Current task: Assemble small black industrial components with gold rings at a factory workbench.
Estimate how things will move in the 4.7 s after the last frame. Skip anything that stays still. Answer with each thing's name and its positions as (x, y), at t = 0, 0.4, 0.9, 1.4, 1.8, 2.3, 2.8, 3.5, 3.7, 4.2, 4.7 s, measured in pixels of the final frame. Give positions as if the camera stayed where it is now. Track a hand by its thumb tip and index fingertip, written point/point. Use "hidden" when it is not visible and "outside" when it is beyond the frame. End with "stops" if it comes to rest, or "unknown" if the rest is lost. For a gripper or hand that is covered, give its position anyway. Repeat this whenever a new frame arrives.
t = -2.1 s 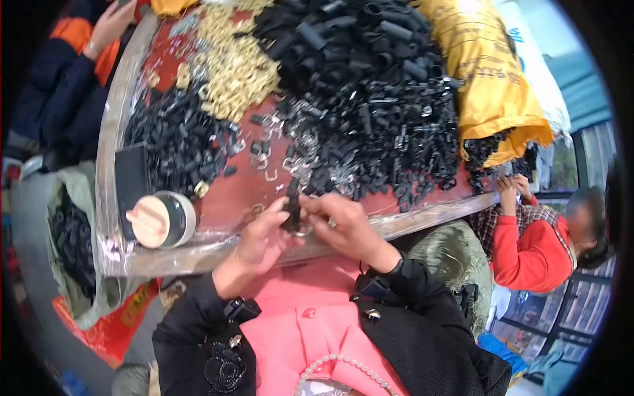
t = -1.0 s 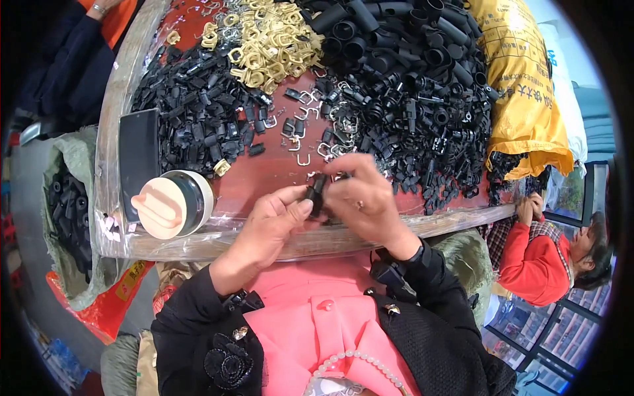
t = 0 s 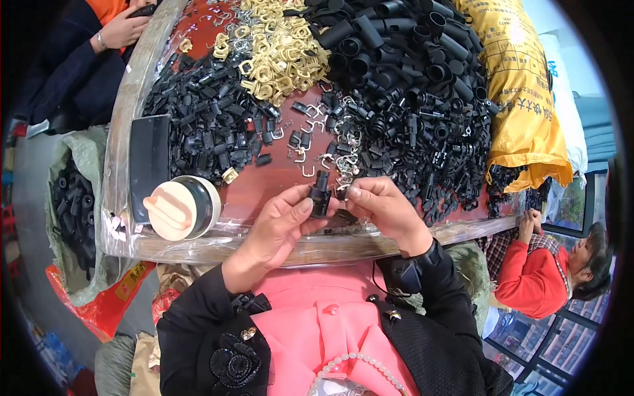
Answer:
black plastic inner core: (320, 194) (322, 213) (322, 200) (336, 201) (341, 209) (340, 213) (313, 207) (292, 196) (296, 195) (299, 186) (297, 192)
U-shaped metal clip: (344, 190) (336, 208) (347, 201) (344, 205) (345, 217) (342, 225) hidden hidden hidden hidden hidden
gold plastic ring: hidden hidden hidden hidden hidden hidden hidden (309, 115) (310, 117) (307, 90) (311, 93)
left hand: (308, 198)/(325, 188) (305, 219)/(329, 208) (309, 206)/(326, 197) (324, 205)/(337, 199) (330, 215)/(342, 207) (330, 222)/(342, 214) (306, 222)/(315, 207) (285, 211)/(297, 198) (290, 208)/(300, 197) (292, 197)/(303, 187) (291, 203)/(302, 194)
right hand: (353, 189)/(348, 206) (341, 205)/(332, 218) (356, 197)/(353, 202) (353, 205)/(351, 208) (349, 220)/(353, 218) (351, 227)/(355, 225) (326, 211)/(331, 210) (311, 133)/(304, 124) (317, 135)/(310, 124) (316, 104)/(307, 87) (325, 110)/(334, 106)

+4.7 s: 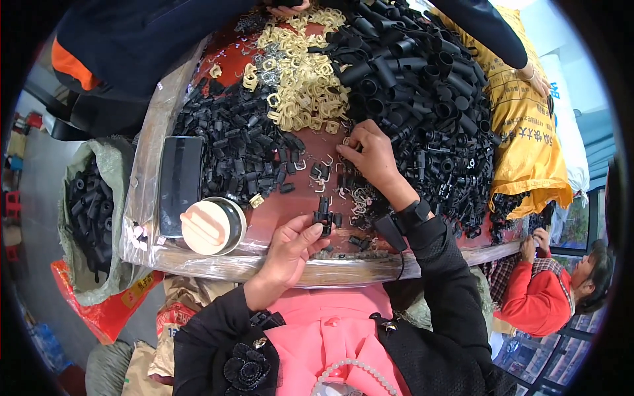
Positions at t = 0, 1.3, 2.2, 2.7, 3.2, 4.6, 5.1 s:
black plastic inner core: (323, 217) (338, 226) (343, 228) (335, 221) (344, 224) (350, 245) (344, 227)
gold plastic ring: (349, 144) (355, 228) (342, 234) (334, 227) (343, 232) (339, 248) (330, 230)
small black plastic button: hidden hidden hidden hidden (355, 227) hidden (343, 231)
black cylindrical housing with strap: hidden hidden hidden hidden hidden (438, 99) (379, 235)
left hand: (318, 226)/(327, 219) (332, 235)/(338, 223) (336, 234)/(345, 232) (328, 227)/(337, 225) (340, 232)/(346, 223) (340, 253)/(349, 241) (326, 232)/(332, 215)
right hand: (347, 147)/(355, 143) (361, 225)/(361, 224) (352, 231)/(354, 228) (367, 224)/(367, 219) (361, 229)/(356, 217) (452, 82)/(434, 77) (375, 221)/(362, 220)

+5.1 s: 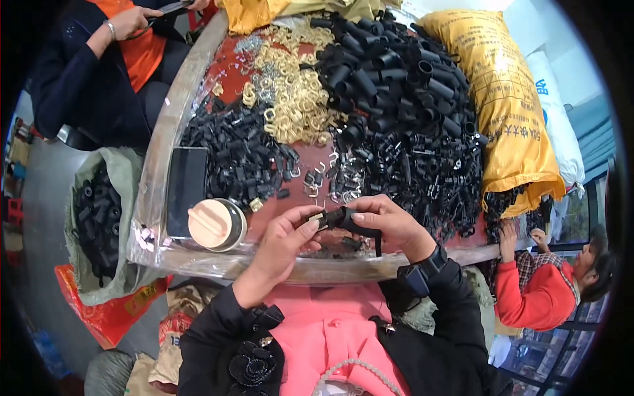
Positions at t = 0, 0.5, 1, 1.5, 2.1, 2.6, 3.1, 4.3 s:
black plastic inner core: (330, 218) (325, 220) (325, 228) (334, 226) (338, 213) (344, 222) hidden hidden
black cylindrical housing with strap: (361, 224) (355, 220) (350, 233) (355, 234) (355, 228) (360, 235) (417, 245) hidden
left hand: (314, 222)/(320, 209) (324, 223)/(325, 213) (329, 233)/(330, 223) (337, 227)/(335, 209) (344, 229)/(338, 203) (349, 234)/(347, 212) (365, 246)/(362, 223) (368, 228)/(367, 222)
right hand: (355, 210)/(346, 212) (356, 189)/(341, 201) (357, 199)/(336, 223) (381, 192)/(343, 201) (389, 215)/(338, 199) (394, 216)/(346, 202) (448, 233)/(404, 229) (388, 239)/(392, 229)

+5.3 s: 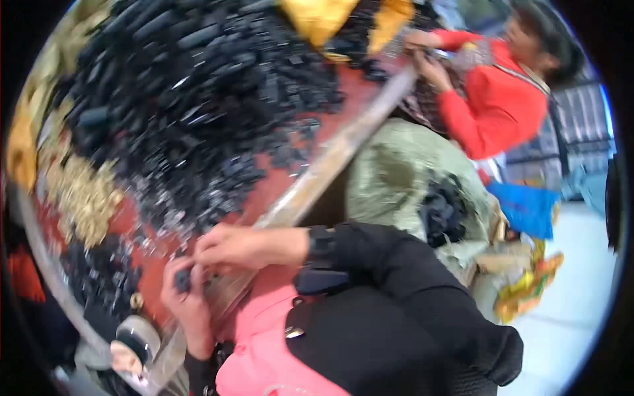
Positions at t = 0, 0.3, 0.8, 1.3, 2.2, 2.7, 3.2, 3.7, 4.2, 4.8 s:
black plastic inner core: (183, 280) (159, 297) (158, 317) (165, 312) (180, 313) (149, 317) (145, 321) (134, 314) stops
left hand: (195, 267)/(190, 266) (168, 287)/(169, 286) (166, 311)/(157, 297) (166, 309)/(166, 295) (179, 320)/(189, 304) (146, 327)/(153, 309) (143, 332)/(148, 315) (132, 325)/(138, 307) (137, 329)/(140, 312) (139, 329)/(141, 308)
right hand: (192, 267)/(198, 274) (177, 281)/(173, 278) (177, 315)/(170, 312) (182, 313)/(182, 307) (190, 319)/(183, 319) (165, 288)/(157, 285) (161, 288)/(154, 288) (154, 304)/(149, 303) (153, 304)/(150, 298) (150, 294)/(151, 288)

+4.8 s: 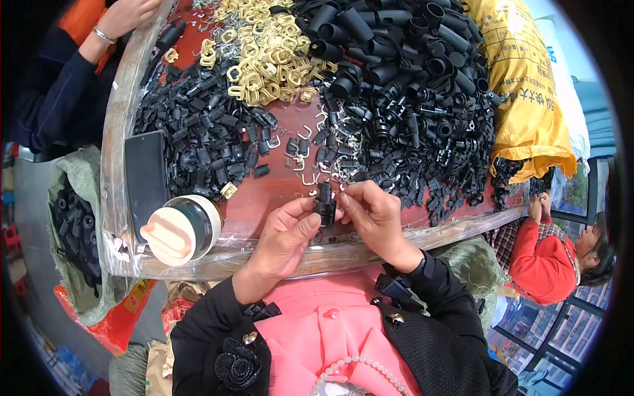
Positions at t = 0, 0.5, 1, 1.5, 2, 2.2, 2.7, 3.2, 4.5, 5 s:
gold plastic ring: (308, 94) (308, 94) (308, 94) (308, 94) (308, 90) (318, 88) hidden hidden (327, 219) (334, 215)
black plastic inner core: (325, 205) (334, 200) (344, 211) (339, 215) (309, 210) (319, 205) (382, 196) hidden (342, 209) (343, 204)
U-shaped metal clip: (340, 191) (351, 191) (350, 219) hidden hidden hidden hidden hidden hidden hidden
small black plastic button: hidden hidden hidden hidden hidden hidden hidden hidden (397, 174) (362, 196)
left hand: (315, 217)/(329, 200) (323, 214)/(333, 199) (330, 216)/(345, 203) (331, 226)/(341, 213) (298, 223)/(312, 209) (302, 220)/(314, 207) (375, 218)/(378, 203) (393, 224)/(393, 215) (338, 222)/(342, 212) (340, 219)/(344, 206)
right hand: (342, 199)/(345, 195) (356, 199)/(353, 203) (358, 221)/(362, 217) (348, 232)/(352, 228) (312, 96)/(311, 88) (321, 86)/(322, 82) (417, 225)/(417, 219) (417, 225)/(419, 219) (403, 179)/(400, 173) (369, 202)/(362, 191)

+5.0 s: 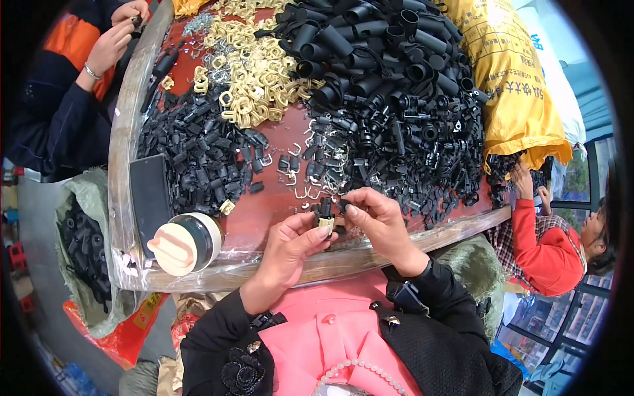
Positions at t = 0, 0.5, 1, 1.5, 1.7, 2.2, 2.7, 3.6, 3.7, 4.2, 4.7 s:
gold plastic ring: (326, 227) (325, 234) (333, 233) (331, 217) hidden hidden hidden (313, 226) hidden hidden hidden
black plastic inner core: (325, 215) (326, 225) (340, 226) (339, 210) (352, 213) (336, 238) (318, 238) (311, 229) (312, 225) (328, 225) (327, 215)
small black plastic button: (343, 206) (333, 239) (341, 234) hidden hidden hidden hidden hidden hidden hidden hidden
black cylindrical housing with strap: hidden hidden hidden hidden hidden (500, 119) (442, 197) (333, 233) (335, 232) (348, 242) (346, 233)
left hand: (322, 229)/(327, 217) (320, 237)/(326, 224) (333, 241)/(344, 228) (332, 219)/(341, 210) (340, 222)/(345, 212) (329, 247)/(336, 232) (304, 252)/(314, 236) (322, 243)/(311, 206) (325, 243)/(310, 197) (338, 244)/(316, 193) (332, 232)/(331, 201)
right hand: (349, 211)/(343, 202) (343, 234)/(335, 223) (344, 239)/(344, 222) (459, 107)/(462, 96) (457, 83)/(460, 69) (493, 118)/(498, 98) (454, 188)/(425, 172) (326, 250)/(324, 217) (325, 250)/(325, 213) (357, 275)/(329, 205) (380, 232)/(325, 193)

